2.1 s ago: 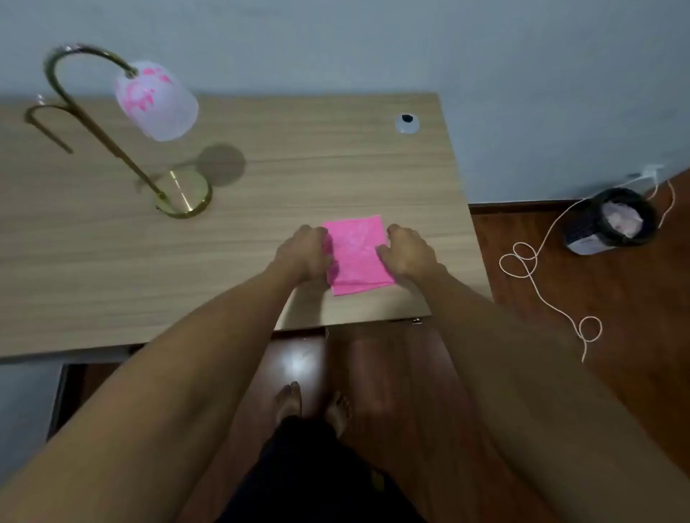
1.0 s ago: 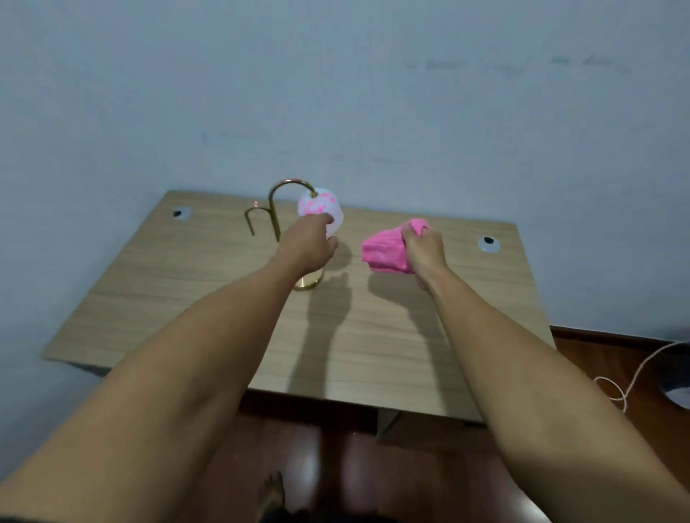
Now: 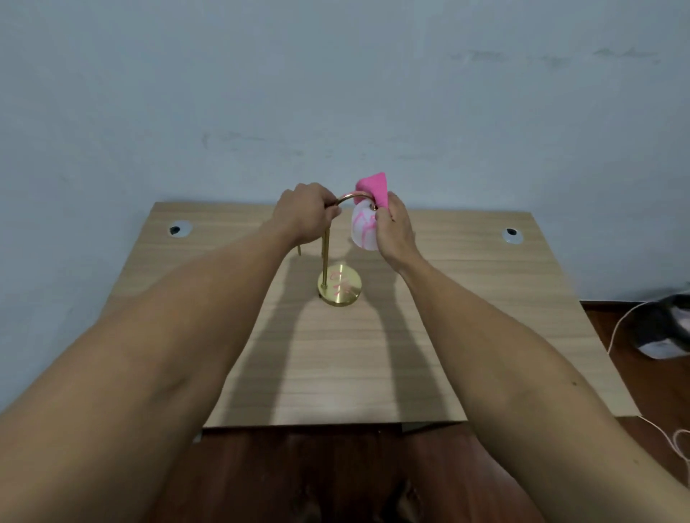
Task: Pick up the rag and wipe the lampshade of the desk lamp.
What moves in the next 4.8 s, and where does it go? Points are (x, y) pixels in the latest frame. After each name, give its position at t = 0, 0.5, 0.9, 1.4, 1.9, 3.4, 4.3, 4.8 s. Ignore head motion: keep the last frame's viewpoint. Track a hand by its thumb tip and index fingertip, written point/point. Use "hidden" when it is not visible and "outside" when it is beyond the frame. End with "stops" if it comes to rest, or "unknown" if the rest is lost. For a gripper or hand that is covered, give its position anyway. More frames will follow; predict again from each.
pink rag: (374, 189) (385, 205) (388, 195) (395, 205) (399, 214) (380, 226) (411, 214) (385, 244)
right hand: (381, 209)/(370, 205) (377, 231)/(385, 200) (387, 209)/(380, 203) (398, 211)/(381, 214) (385, 230)/(394, 207) (348, 256)/(346, 224) (421, 213)/(404, 223) (392, 233)/(385, 228)

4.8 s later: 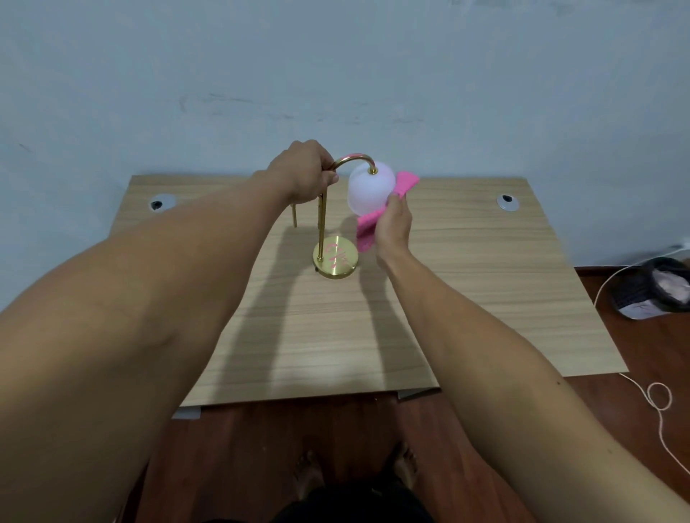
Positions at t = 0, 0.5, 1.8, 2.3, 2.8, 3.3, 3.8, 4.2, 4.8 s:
pink rag: (383, 212) (377, 178) (375, 153) (385, 162) (385, 167) (390, 165) (389, 177) (395, 183) (383, 195)
right hand: (391, 200)/(382, 195) (347, 206)/(357, 173) (374, 162)/(362, 169) (378, 175)/(379, 164) (378, 185)/(380, 167) (384, 180)/(386, 165) (373, 183)/(387, 161) (382, 193)/(390, 177) (337, 205)/(338, 178)

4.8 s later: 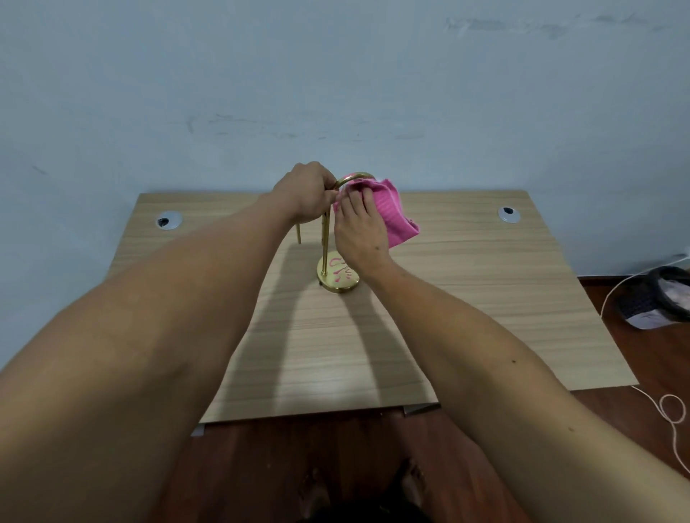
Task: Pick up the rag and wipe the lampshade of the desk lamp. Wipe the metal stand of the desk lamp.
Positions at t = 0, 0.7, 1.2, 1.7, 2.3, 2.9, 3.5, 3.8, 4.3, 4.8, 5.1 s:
pink rag: (386, 210) (408, 282) (353, 164) (363, 180) (361, 181) (363, 189) (352, 207) (350, 184) (361, 182) (328, 211) (350, 200)
left hand: (336, 192)/(329, 203) (337, 193)/(331, 202) (332, 209)/(325, 209) (333, 210)/(326, 209) (334, 209)/(326, 206) (311, 244)/(295, 228) (301, 235)/(301, 236) stops
right hand: (341, 221)/(342, 194) (420, 252)/(411, 260) (353, 158)/(340, 175) (345, 190)/(335, 168) (361, 192)/(357, 163) (369, 182)/(359, 179) (372, 189)/(359, 160) (350, 216)/(329, 196) (378, 168)/(347, 177) (334, 212)/(325, 213) (375, 180)/(358, 189)

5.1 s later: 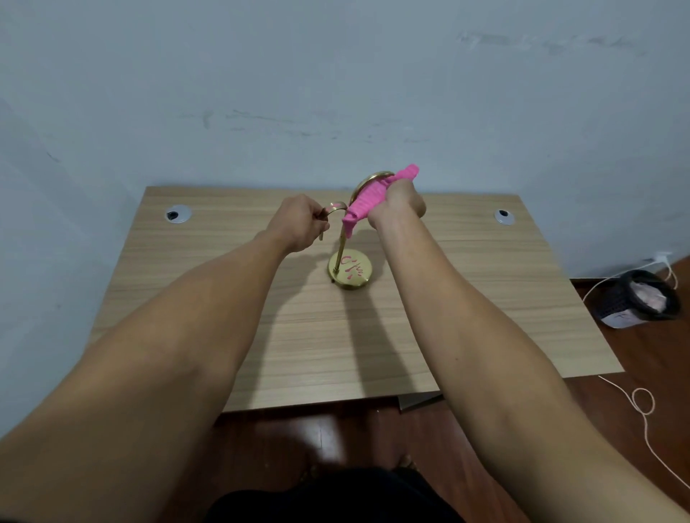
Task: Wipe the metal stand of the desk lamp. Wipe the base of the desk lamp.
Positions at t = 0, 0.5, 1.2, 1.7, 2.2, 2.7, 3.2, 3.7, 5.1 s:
pink rag: (374, 195) (349, 205) (371, 174) (331, 200) (344, 200) (338, 212) (336, 217) (328, 214) (368, 258)
left hand: (323, 226)/(322, 231) (325, 227)/(323, 233) (325, 226)/(324, 230) (320, 235)/(323, 236) (327, 232)/(324, 235) (327, 232)/(323, 235) (330, 231)/(321, 236) (317, 236)/(321, 236) (352, 289)/(335, 269)
right hand: (399, 177)/(382, 185) (358, 218)/(341, 210) (382, 194)/(366, 166) (337, 223)/(318, 201) (354, 240)/(338, 203) (352, 243)/(330, 205) (324, 228)/(331, 211) (345, 235)/(323, 214) (372, 242)/(358, 236)

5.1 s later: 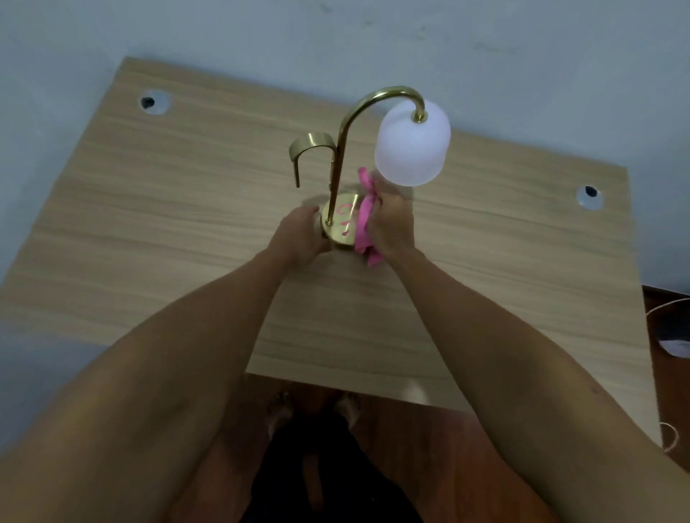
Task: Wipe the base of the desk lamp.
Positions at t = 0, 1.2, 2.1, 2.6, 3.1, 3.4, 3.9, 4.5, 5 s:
pink rag: (367, 217) (362, 205) (358, 207) (358, 207) (359, 209) (362, 210) (364, 213) (360, 196) (365, 211)
left hand: (336, 251)/(324, 218) (352, 246)/(340, 206) (343, 246)/(337, 216) stops
right hand: (378, 196)/(361, 182) (358, 229)/(345, 221) (365, 222)/(352, 214) (357, 238)/(342, 234) (358, 230)/(347, 223) (363, 227)/(350, 220) (368, 236)/(351, 231) (362, 225)/(343, 222) (362, 244)/(345, 234)

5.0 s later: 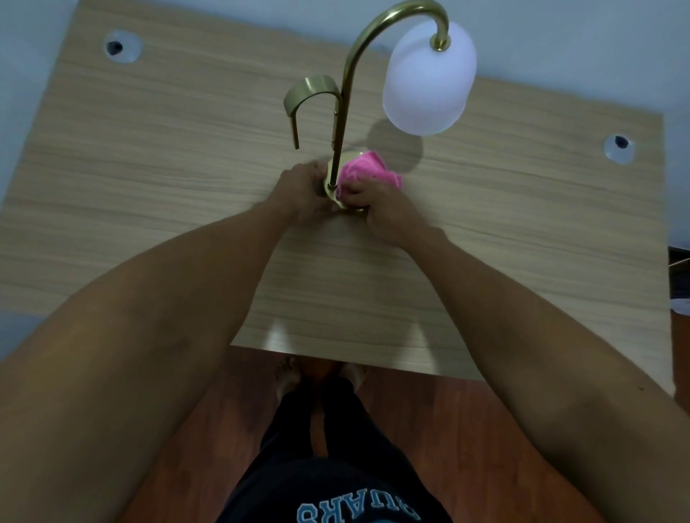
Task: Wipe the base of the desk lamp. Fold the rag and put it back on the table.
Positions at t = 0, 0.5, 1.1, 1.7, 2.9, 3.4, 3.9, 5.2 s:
pink rag: (368, 171) (404, 190) (378, 202) (373, 227) (399, 191) (403, 234) (380, 195) (367, 251)
left hand: (339, 210)/(336, 181) (331, 204)/(334, 162) (329, 203)/(334, 177) (311, 183)/(328, 163) (319, 187)/(325, 182) (315, 201)/(317, 188) (331, 205)/(332, 179) (351, 220)/(365, 241)
right hand: (365, 209)/(346, 198) (409, 180)/(393, 172) (353, 234)/(356, 192) (400, 212)/(386, 200) (400, 221)/(392, 207) (438, 223)/(427, 211) (365, 219)/(372, 186) (402, 255)/(392, 217)

